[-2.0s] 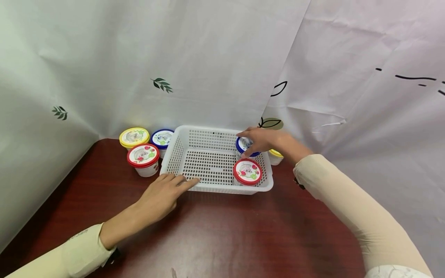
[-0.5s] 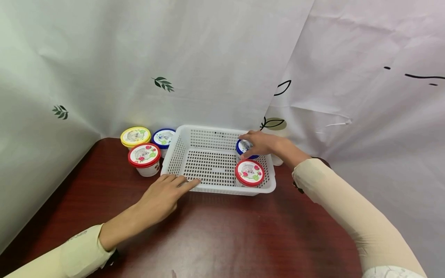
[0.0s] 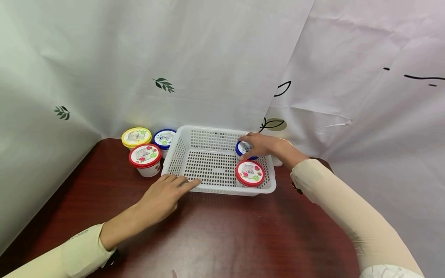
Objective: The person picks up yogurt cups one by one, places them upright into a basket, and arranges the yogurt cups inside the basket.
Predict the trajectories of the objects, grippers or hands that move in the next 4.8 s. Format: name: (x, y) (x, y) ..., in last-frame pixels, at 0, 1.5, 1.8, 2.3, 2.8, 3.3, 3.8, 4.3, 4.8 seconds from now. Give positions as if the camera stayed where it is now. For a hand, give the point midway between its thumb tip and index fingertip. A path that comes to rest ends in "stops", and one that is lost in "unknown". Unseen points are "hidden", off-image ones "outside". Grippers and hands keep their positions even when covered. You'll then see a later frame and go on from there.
right hand: (236, 149) (239, 148) (240, 148) (247, 144) (253, 143) (257, 143) (263, 141) (266, 142) (271, 145)

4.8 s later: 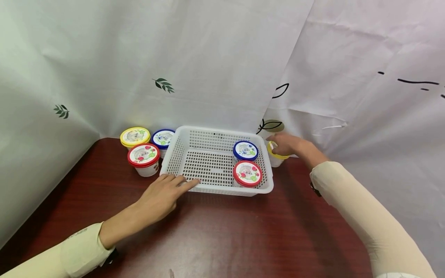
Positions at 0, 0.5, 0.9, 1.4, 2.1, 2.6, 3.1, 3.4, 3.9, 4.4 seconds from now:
right hand: (268, 146) (271, 149) (271, 149) (270, 151) (270, 151) (270, 152) (269, 157) (269, 156) (270, 154) (271, 151)

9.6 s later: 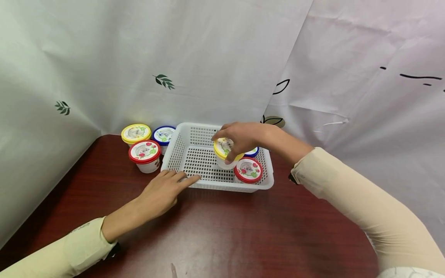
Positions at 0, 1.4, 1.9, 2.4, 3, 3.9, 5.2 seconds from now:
yogurt cup with yellow lid: (228, 152) (219, 162) (219, 165) stops
left hand: (184, 185) (184, 185) (184, 186) (184, 186) (184, 186) (184, 185) (163, 148)
right hand: (215, 153) (205, 162) (205, 165) (205, 169) (205, 169) (204, 168) (248, 189)

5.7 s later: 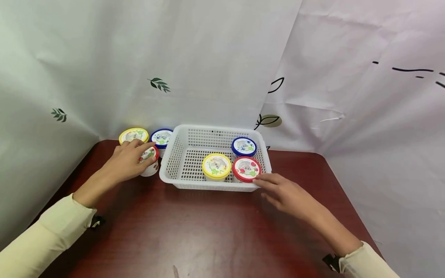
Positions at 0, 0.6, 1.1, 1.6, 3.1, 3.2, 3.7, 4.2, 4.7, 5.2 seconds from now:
yogurt cup with red lid: (146, 159) (145, 159) (145, 160) (144, 165) (141, 168) (141, 169) (140, 168) (137, 164) (141, 158) (143, 153)
left hand: (149, 152) (150, 154) (150, 156) (149, 163) (145, 170) (145, 170) (145, 169) (140, 162) (144, 155) (147, 151)

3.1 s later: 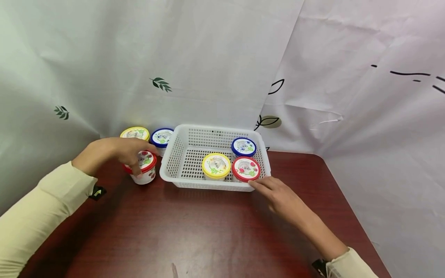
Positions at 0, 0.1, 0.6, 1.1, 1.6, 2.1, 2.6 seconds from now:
yogurt cup with red lid: (141, 167) (141, 167) (140, 167) (138, 162) (141, 156) (144, 152) (155, 151)
left hand: (146, 168) (145, 168) (145, 167) (141, 160) (145, 153) (148, 149) (161, 149)

